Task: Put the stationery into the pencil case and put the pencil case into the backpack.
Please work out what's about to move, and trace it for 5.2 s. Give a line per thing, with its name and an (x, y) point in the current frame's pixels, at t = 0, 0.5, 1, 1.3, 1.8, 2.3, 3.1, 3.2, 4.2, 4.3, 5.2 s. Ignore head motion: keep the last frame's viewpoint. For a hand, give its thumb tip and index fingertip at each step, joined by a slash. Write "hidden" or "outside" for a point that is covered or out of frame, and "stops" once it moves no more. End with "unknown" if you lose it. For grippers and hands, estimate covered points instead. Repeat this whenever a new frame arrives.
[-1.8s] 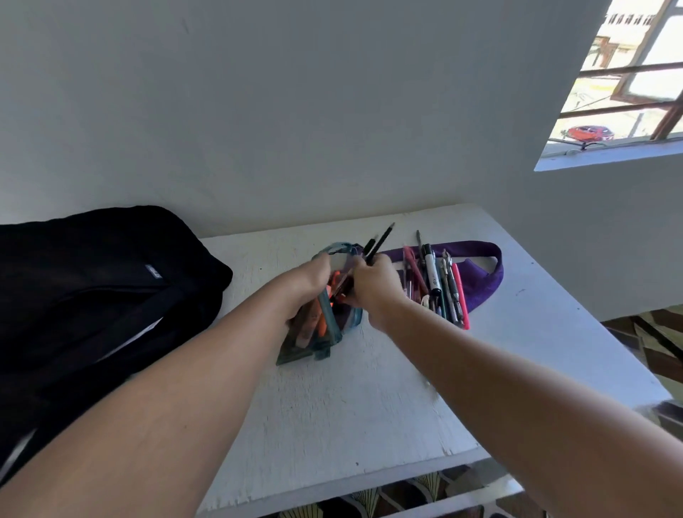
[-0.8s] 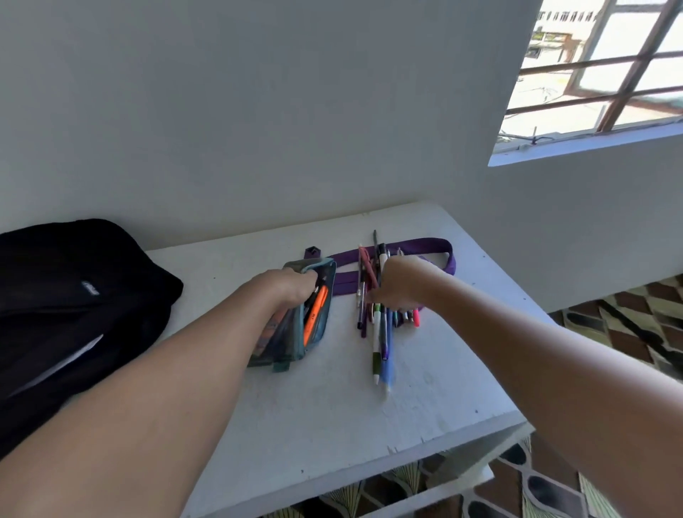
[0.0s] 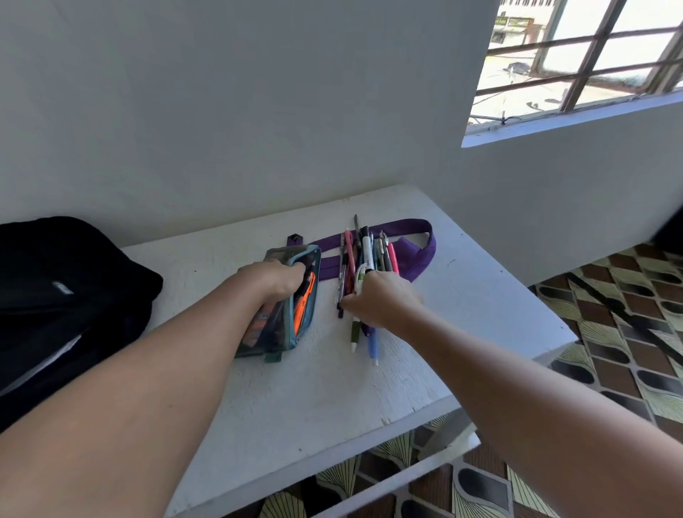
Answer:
white and green pen: (357, 310) (350, 281) (294, 267) (274, 274) (294, 287) stops
blue grip pen: (372, 333) (372, 333) (372, 333) (372, 333) (350, 330) (349, 260) (282, 265) stops
white marker with black cap: (367, 251) (367, 251) (367, 251) (367, 251) (367, 251) (367, 251) (367, 251) (367, 251) (354, 247) (353, 247) (267, 275)
left hand: (297, 264)/(271, 261) (299, 263)/(270, 262) (268, 247)/(277, 286) (271, 242)/(262, 274) (295, 256)/(273, 274) (295, 256)/(272, 269) (277, 239)/(261, 268) (284, 243)/(263, 266) (295, 249)/(266, 264) (294, 249)/(266, 265) (269, 233)/(258, 269)
right hand: (349, 296)/(369, 305) (353, 286)/(361, 299) (284, 268)/(296, 289) (276, 283)/(279, 297) (348, 314)/(368, 317) (357, 270)/(361, 274) (286, 282)/(293, 289) (283, 276)/(302, 259) (354, 251)/(369, 260) (357, 253)/(368, 261) (271, 288)/(290, 306)

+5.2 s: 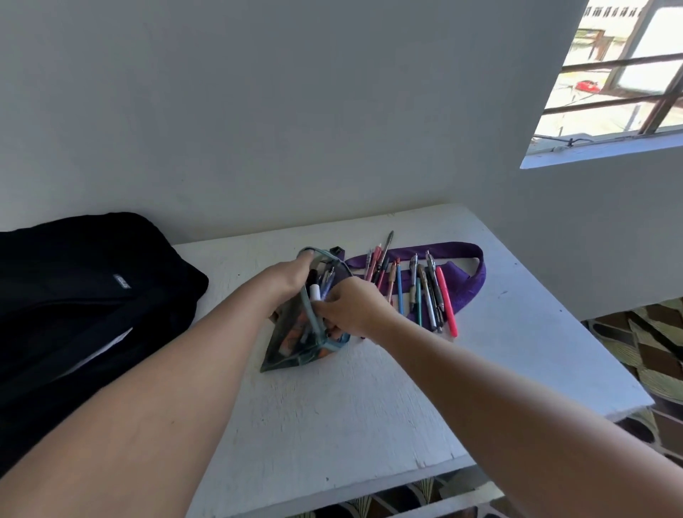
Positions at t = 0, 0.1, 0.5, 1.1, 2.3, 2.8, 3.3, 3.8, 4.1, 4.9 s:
teal mesh pencil case: (303, 320) (303, 320) (306, 317) (290, 307) (309, 310) (309, 309) (301, 315) (310, 311) stops
white marker with black cap: (316, 299) (316, 299) (285, 305) (285, 305) hidden hidden hidden hidden hidden hidden
bunch of red and blue pencils: (396, 286) (396, 286) (396, 286) (396, 286) (396, 299) (383, 232) (322, 280) (316, 291) stops
left hand: (315, 246)/(299, 280) (318, 250)/(297, 281) (303, 250)/(305, 289) (288, 265)/(289, 277) (294, 271)/(288, 288) (300, 271)/(289, 281) (298, 258)/(297, 272) (311, 263)/(290, 275) (311, 263)/(289, 273) (312, 266)/(288, 279)
right hand: (312, 303)/(328, 322) (320, 294)/(337, 306) (338, 329)/(345, 324) (298, 306)/(300, 265) (387, 290)/(402, 295) (378, 234)/(375, 244) (295, 287)/(325, 264) (371, 262)/(377, 262) (376, 291)/(386, 301) (370, 284)/(378, 294)

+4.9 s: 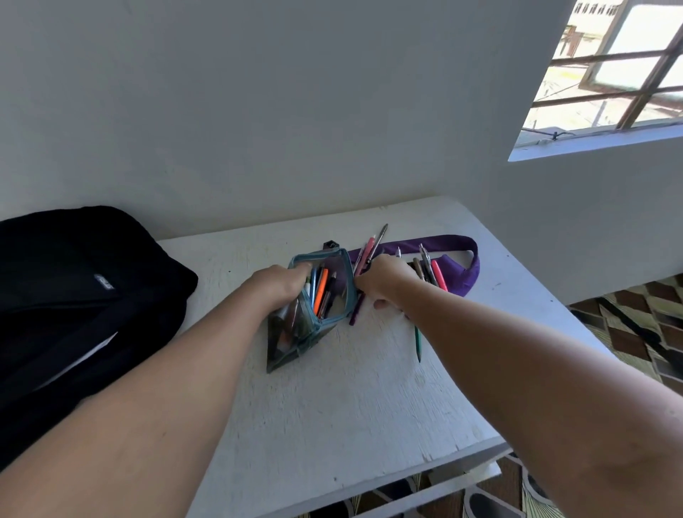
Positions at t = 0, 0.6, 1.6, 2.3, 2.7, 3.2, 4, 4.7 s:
bunch of purple and dark pens: (361, 288) (375, 293) (311, 279) (319, 288) (319, 288) (319, 288) (319, 288) hidden
bunch of pink and grey pens: (368, 251) (368, 251) (368, 251) (357, 277) (358, 269) (358, 272) (359, 274) (307, 275)
left hand: (308, 262)/(281, 275) (310, 262)/(282, 274) (293, 242)/(278, 266) (299, 245)/(273, 269) (297, 247)/(271, 265) (299, 247)/(273, 268) (302, 249)/(274, 269) (294, 245)/(274, 268)
right hand: (367, 279)/(375, 288) (375, 281)/(378, 288) (302, 276)/(312, 275) (348, 226)/(350, 247) (354, 247)/(365, 259) (363, 255)/(371, 260) (363, 269)/(371, 278) (317, 268)/(308, 263)

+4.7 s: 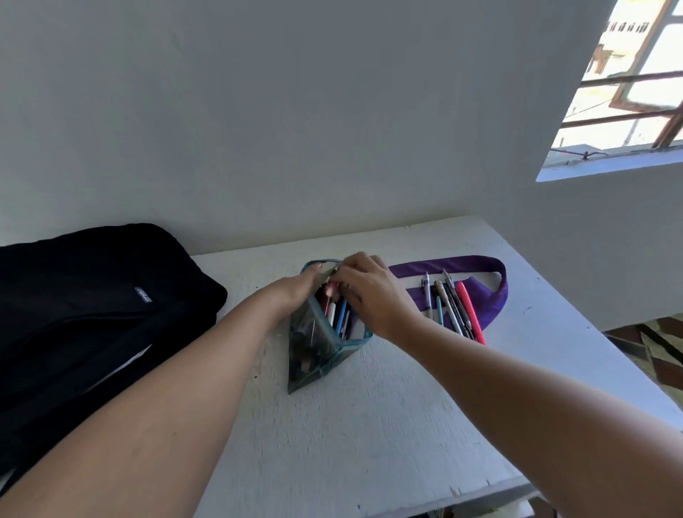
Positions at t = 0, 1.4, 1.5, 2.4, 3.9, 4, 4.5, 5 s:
bunch of clear and silver pens: (428, 295) (389, 262) (405, 252) (374, 229) (326, 303) (329, 299) (335, 303) (335, 303)
green pencil and silver pen bunch: (440, 316) (440, 316) (440, 316) (440, 316) (440, 316) (440, 316) (470, 345) (474, 296)
left hand: (321, 264)/(300, 286) (341, 277)/(303, 294) (347, 280)/(305, 295) (337, 270)/(305, 292) (321, 292)/(310, 310) (329, 294)/(310, 315) (339, 301)/(306, 320) (337, 303)/(308, 319)
right hand: (343, 287)/(334, 282) (389, 269)/(392, 277) (405, 264)/(409, 267) (372, 246)/(369, 245) (338, 300)/(306, 290) (336, 287)/(312, 279) (415, 307)/(444, 312) (447, 279)/(452, 284)

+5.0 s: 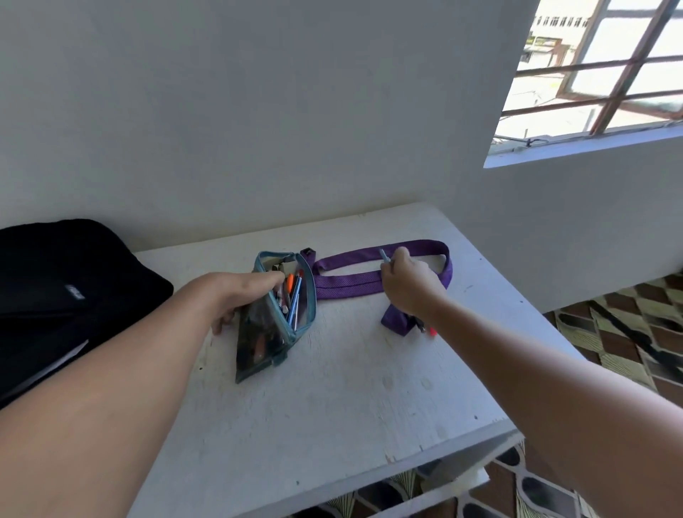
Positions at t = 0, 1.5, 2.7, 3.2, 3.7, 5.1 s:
green pencil and silver pen bunch: (395, 272) (314, 230) (288, 293) stops
bright pink marker: (430, 326) (430, 326) (430, 326) (423, 302) (409, 285) (253, 292)
left hand: (282, 290)/(257, 308) (290, 283)/(255, 297) (270, 264)/(257, 291) (269, 271)/(252, 290) (270, 277)/(264, 309) (285, 265)/(263, 284)
right hand: (389, 262)/(396, 267) (318, 245)/(319, 243) (304, 274)/(281, 258) (410, 267)/(419, 274) (404, 253)/(410, 264) (402, 289)/(410, 290)

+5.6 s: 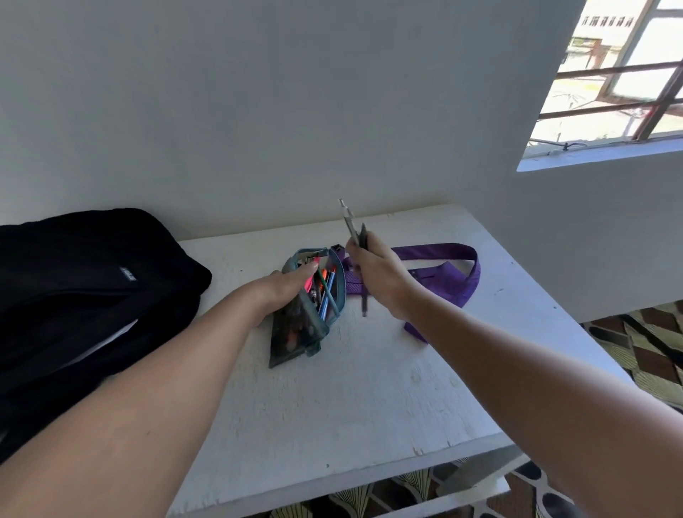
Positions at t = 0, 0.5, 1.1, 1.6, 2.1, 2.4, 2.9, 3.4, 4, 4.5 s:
teal mesh pencil case: (305, 311) (301, 312) (296, 295) (259, 309) (264, 291) (259, 299) (261, 304) (258, 310) (268, 313) (269, 320)
bunch of black and grey pens: (357, 248) (322, 274) (303, 283) (243, 285) (243, 285) hidden hidden hidden hidden hidden
left hand: (321, 259)/(287, 278) (306, 270)/(269, 253) (304, 324)/(297, 324) (234, 321)/(236, 325) (217, 317)/(225, 313) (224, 315)/(210, 296) (220, 324)/(215, 321) (215, 331)/(217, 330) (261, 321)/(248, 328) (297, 331)/(257, 286)
right hand: (349, 245)/(347, 256) (322, 271)/(314, 261) (302, 268)/(293, 276) (263, 267)/(258, 266) (309, 246)/(305, 261) (260, 263)/(256, 261) (217, 318)/(219, 319) (238, 298)/(253, 310) (252, 312)/(259, 315) (282, 305)/(280, 306)

